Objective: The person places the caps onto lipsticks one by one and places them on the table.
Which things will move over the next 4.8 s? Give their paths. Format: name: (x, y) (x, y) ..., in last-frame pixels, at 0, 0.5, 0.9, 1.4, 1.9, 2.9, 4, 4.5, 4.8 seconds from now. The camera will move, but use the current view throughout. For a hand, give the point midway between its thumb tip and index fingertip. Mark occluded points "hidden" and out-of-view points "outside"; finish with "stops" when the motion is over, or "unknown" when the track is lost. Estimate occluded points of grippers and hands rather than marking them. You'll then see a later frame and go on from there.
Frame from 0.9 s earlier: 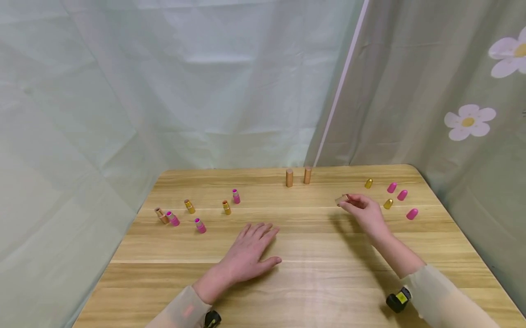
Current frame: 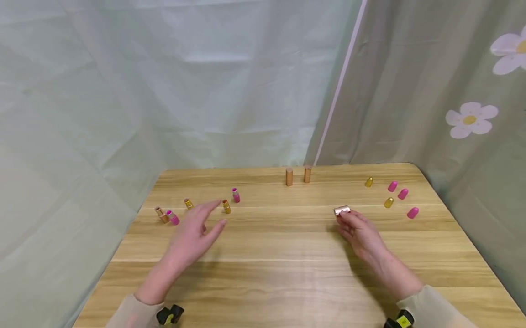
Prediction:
rose-gold lipstick body: (162, 215) (162, 215) (162, 215) (161, 214) (160, 214) (163, 191) (261, 200) (273, 214) (279, 214)
left hand: (214, 212) (141, 198) (142, 214) (153, 217) (152, 217) (156, 196) (250, 205) (260, 217) (267, 217)

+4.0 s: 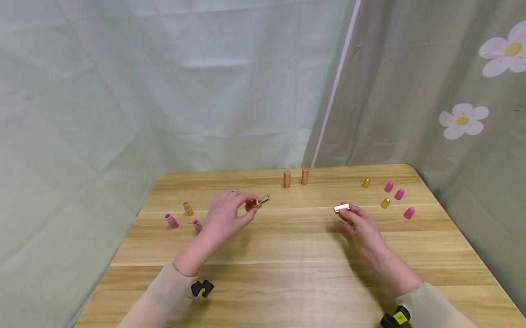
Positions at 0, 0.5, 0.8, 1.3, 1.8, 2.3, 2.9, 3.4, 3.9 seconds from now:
rose-gold lipstick cap: (341, 208) (337, 210) (333, 210) (313, 211) (305, 213) (301, 216) (303, 212) (311, 208) (330, 205)
rose-gold lipstick body: (259, 201) (271, 216) (277, 215) (288, 215) (286, 216) (287, 217) (292, 217) (302, 217) (327, 214)
left hand: (248, 207) (258, 219) (265, 219) (277, 218) (279, 219) (281, 221) (281, 221) (283, 222) (286, 241)
right hand: (333, 208) (329, 208) (326, 209) (305, 212) (297, 214) (294, 216) (294, 213) (297, 217) (321, 211)

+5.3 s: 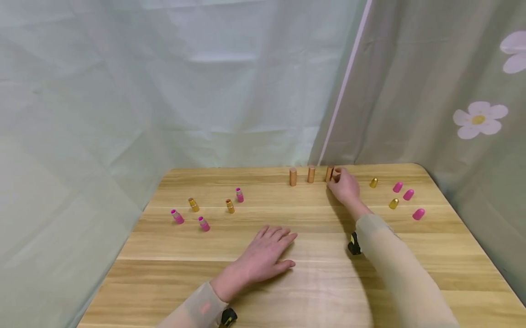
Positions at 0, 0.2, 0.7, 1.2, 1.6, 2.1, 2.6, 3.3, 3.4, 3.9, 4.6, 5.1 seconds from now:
pink lipstick cap: (419, 214) (419, 214) (419, 214) (419, 214) (418, 213) (418, 214) (419, 213) (376, 206) (366, 208) (334, 207) (324, 204) (325, 205)
left hand: (287, 248) (287, 247) (294, 243) (305, 238) (321, 241) unknown
right hand: (325, 176) (330, 180) (357, 191) (403, 198) (413, 208) (412, 213) (410, 213) (367, 206) (357, 207) (324, 207) (315, 204) (316, 205)

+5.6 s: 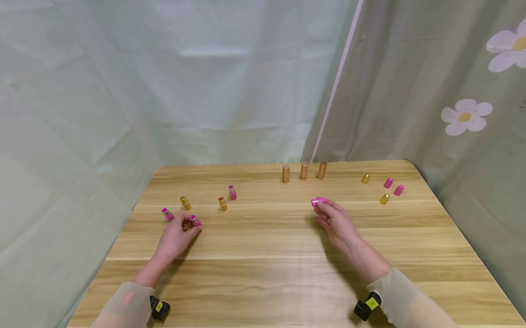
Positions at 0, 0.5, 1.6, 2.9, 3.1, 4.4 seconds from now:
pink lipstick cap: (318, 201) (318, 201) (321, 203) (302, 208) (300, 208) (298, 210)
pink lipstick body: (195, 220) (199, 220) (237, 211) (282, 209) stops
left hand: (187, 225) (192, 224) (227, 214) (274, 211) (274, 212) (279, 213)
right hand: (309, 201) (309, 201) (311, 202) (291, 208) (290, 209) (285, 211)

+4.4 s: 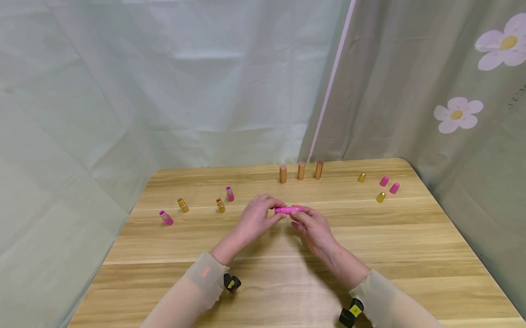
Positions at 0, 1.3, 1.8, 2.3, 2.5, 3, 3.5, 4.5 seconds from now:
pink lipstick cap: (295, 210) (273, 196) (268, 186) (263, 176) stops
pink lipstick body: (282, 210) (272, 202) (269, 193) (263, 182) stops
left hand: (277, 213) (264, 202) (260, 194) (255, 182) (254, 182) (249, 170) (247, 160) (268, 185)
right hand: (283, 211) (298, 207) (310, 211) (311, 213) (312, 213) (324, 210) (348, 200) (384, 181)

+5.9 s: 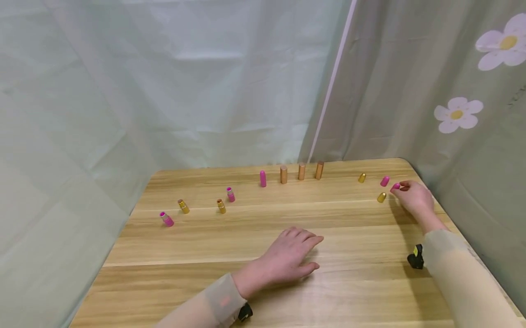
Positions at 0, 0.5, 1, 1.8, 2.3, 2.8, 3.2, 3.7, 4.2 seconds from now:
pink lipstick cap: (396, 187) (397, 187) (397, 174) (342, 197) (336, 200) (337, 202) (336, 204) stops
left hand: (312, 252) (310, 252) (302, 247) (273, 226) (239, 216) (151, 198) (144, 214) (157, 224) (158, 223)
right hand: (389, 187) (389, 186) (388, 175) (336, 196) (327, 200) (330, 202) (330, 203) stops

